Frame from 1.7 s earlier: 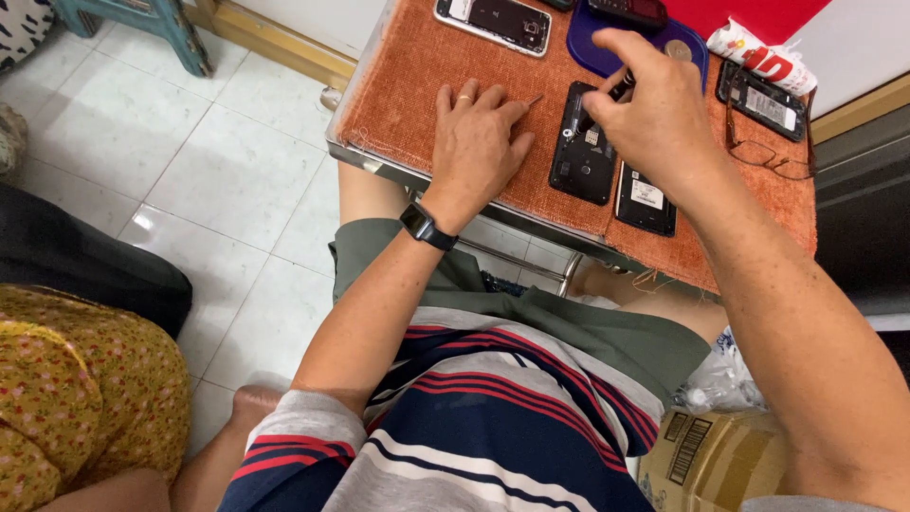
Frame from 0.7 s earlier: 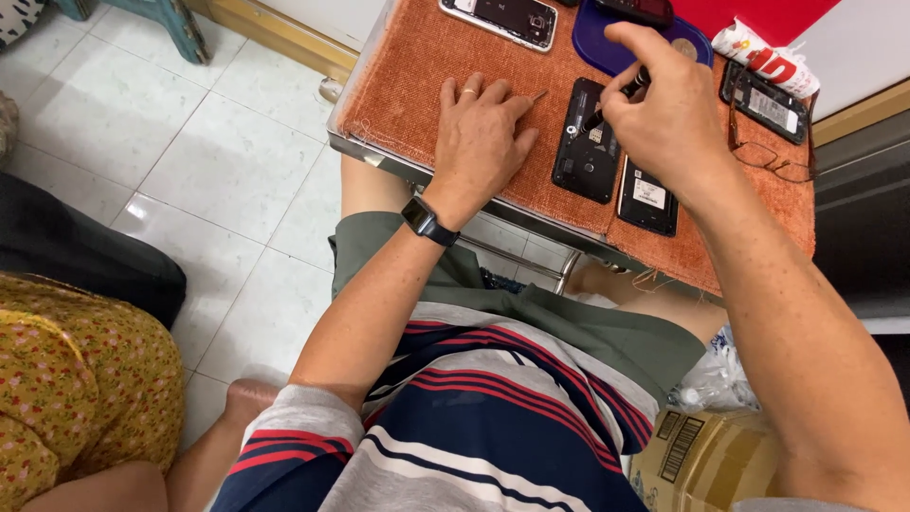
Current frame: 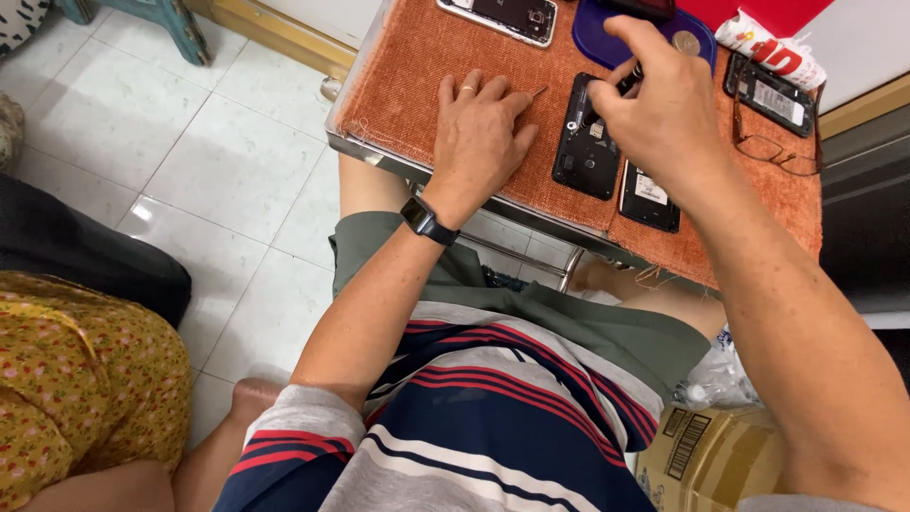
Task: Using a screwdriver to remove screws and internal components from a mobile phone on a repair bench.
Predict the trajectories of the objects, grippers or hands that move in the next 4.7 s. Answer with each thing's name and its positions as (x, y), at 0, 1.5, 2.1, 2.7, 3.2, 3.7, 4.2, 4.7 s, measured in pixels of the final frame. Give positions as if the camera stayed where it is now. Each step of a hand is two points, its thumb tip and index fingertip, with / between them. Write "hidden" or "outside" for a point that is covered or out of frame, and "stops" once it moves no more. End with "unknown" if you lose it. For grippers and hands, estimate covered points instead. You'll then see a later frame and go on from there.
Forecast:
black precision screwdriver: (619, 91) (632, 85) (723, 138) (742, 197) (734, 199) (736, 201) (741, 202) (727, 203)
blue-handled screwdriver: (513, 114) (513, 114) (513, 114) (513, 114) (513, 114) (513, 114) (512, 116) (585, 178)
left hand: (535, 125)/(526, 105) (536, 125)/(529, 100) (539, 123)/(533, 97) (540, 126)/(532, 98) (541, 127)/(533, 98) (543, 127)/(534, 99) (534, 120)/(531, 98) (595, 183)/(608, 167)
right hand: (602, 85)/(602, 34) (634, 76)/(608, 24) (741, 124)/(744, 63) (749, 181)/(781, 139) (744, 183)/(774, 143) (745, 184)/(772, 145) (748, 192)/(769, 149) (749, 201)/(789, 162)

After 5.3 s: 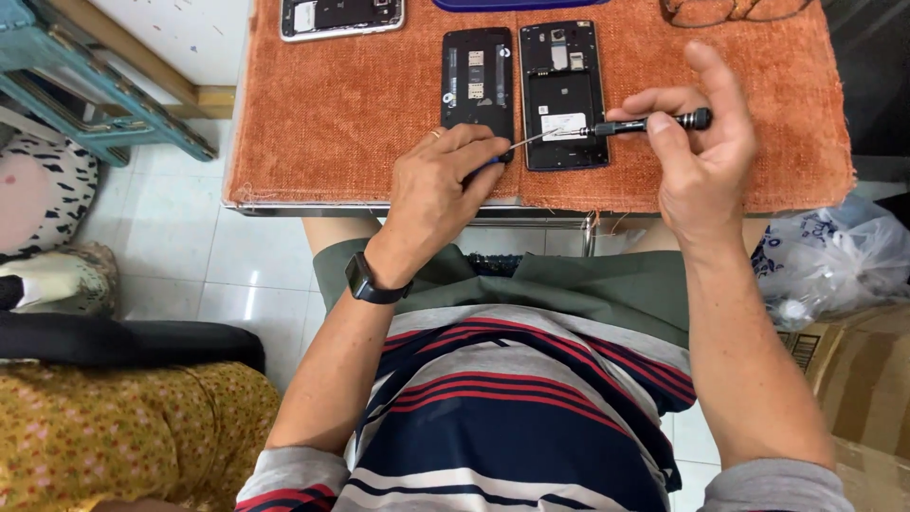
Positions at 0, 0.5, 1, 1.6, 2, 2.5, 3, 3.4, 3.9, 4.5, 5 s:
black precision screwdriver: (637, 125) (652, 120) (683, 96) (682, 105) (645, 123) (636, 124) (628, 129) (600, 128) (582, 103) (572, 91) (563, 98)
blue-handled screwdriver: (495, 158) (492, 165) (496, 171) (502, 170) (502, 170) (501, 171) (500, 172) (498, 171) (420, 136) (355, 102) (350, 105)
left hand: (501, 161)/(506, 144) (501, 167)/(505, 152) (504, 174)/(511, 161) (511, 175)/(516, 168) (512, 178)/(516, 168) (511, 179)/(515, 169) (512, 181)/(515, 171) (511, 178)/(514, 170) (429, 138)/(429, 120) (363, 106)/(361, 86) (360, 108)/(357, 90)
right hand: (656, 116)/(686, 48) (670, 109)/(712, 44) (705, 85)/(768, 40) (708, 83)/(758, 38) (660, 97)/(694, 50) (652, 99)/(680, 54) (640, 107)/(657, 59) (598, 112)/(583, 60) (586, 93)/(536, 40) (549, 82)/(544, 60) (539, 79)/(532, 48)

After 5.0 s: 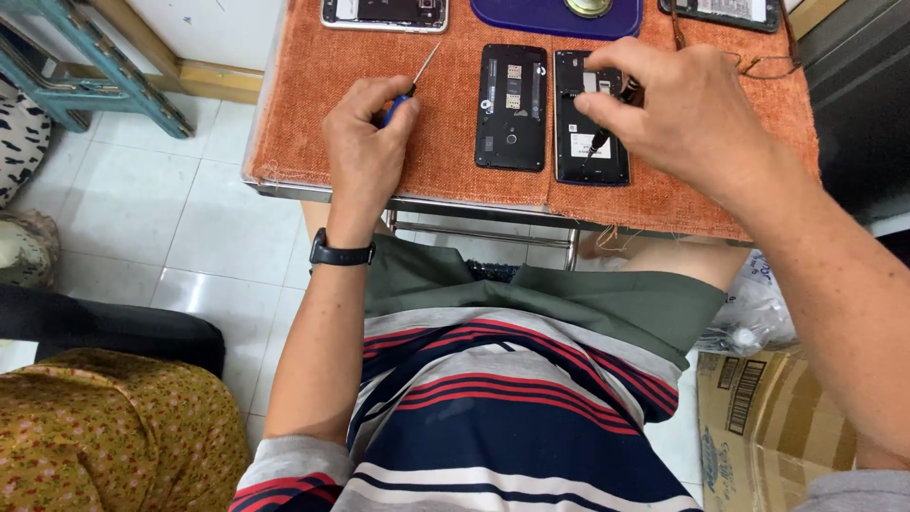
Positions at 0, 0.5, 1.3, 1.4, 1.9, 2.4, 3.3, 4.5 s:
left hand: (413, 101)/(413, 83) (411, 103)/(413, 85) (411, 103)/(411, 86) (410, 102)/(411, 85) (408, 103)/(411, 85) (410, 102)/(414, 86) (410, 102)/(410, 82) (404, 110)/(401, 58)
right hand: (593, 98)/(589, 70) (603, 113)/(577, 56) (605, 117)/(582, 58) (602, 115)/(583, 64) (596, 112)/(589, 56) (606, 115)/(581, 71) (608, 118)/(567, 81) (617, 120)/(573, 78)

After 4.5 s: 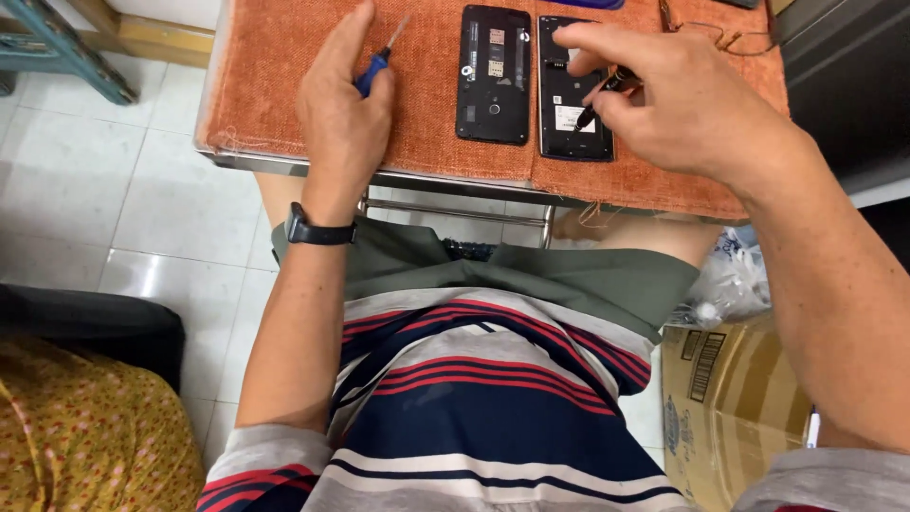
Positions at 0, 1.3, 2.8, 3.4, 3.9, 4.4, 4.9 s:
left hand: (378, 72)/(374, 12) (414, 73)/(384, 60) (423, 74)/outside (417, 77)/(364, 27) (413, 74)/(379, 61) stops
right hand: (606, 88)/(562, 40) (606, 82)/(564, 51) (606, 91)/(575, 41) (597, 89)/(572, 47) (594, 93)/(563, 37) (603, 93)/(585, 41) (603, 82)/(586, 29)

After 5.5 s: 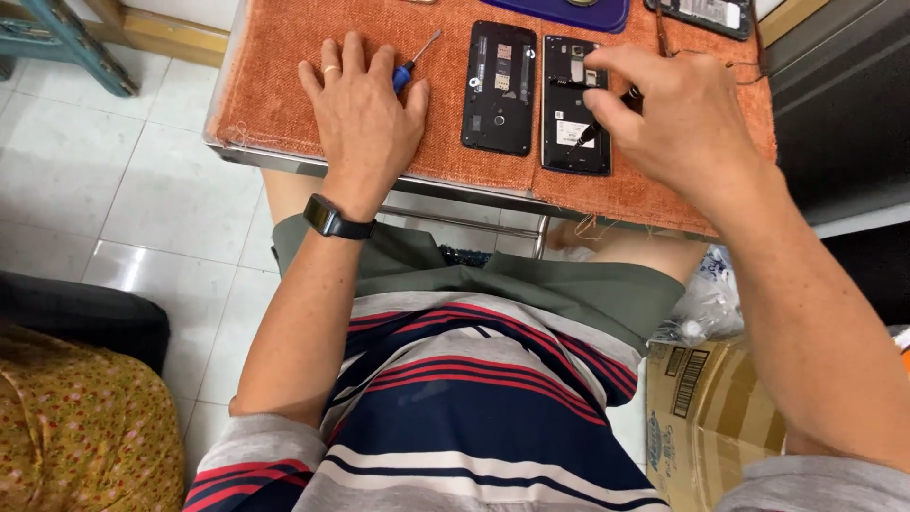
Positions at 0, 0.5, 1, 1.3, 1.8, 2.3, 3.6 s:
right hand: (600, 94)/(584, 61) (600, 117)/(568, 60) (601, 98)/(584, 57) (602, 98)/(591, 80) (602, 96)/(598, 49) (608, 111)/(578, 54) (605, 107)/(580, 64)

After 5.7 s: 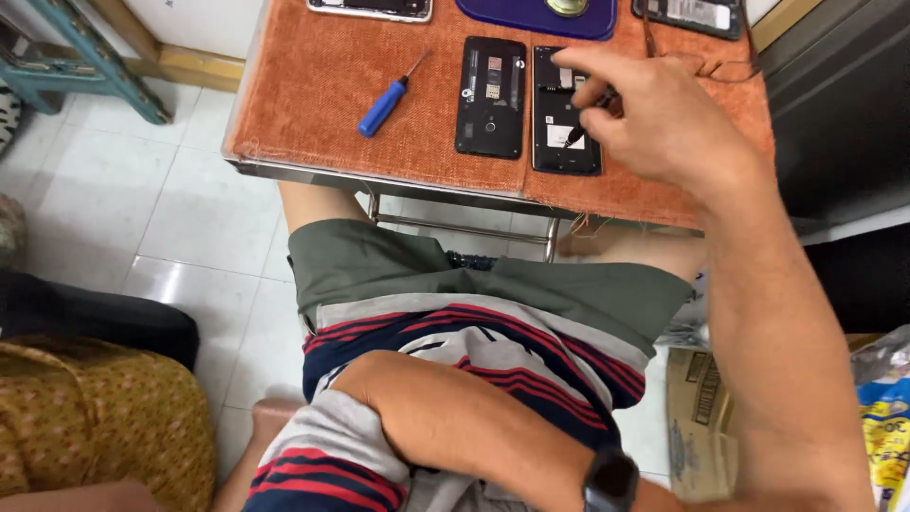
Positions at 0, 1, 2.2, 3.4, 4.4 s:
right hand: (593, 110)/(561, 61) (600, 117)/(564, 85) (580, 114)/(569, 83) (585, 119)/(554, 75) (588, 111)/(553, 67)

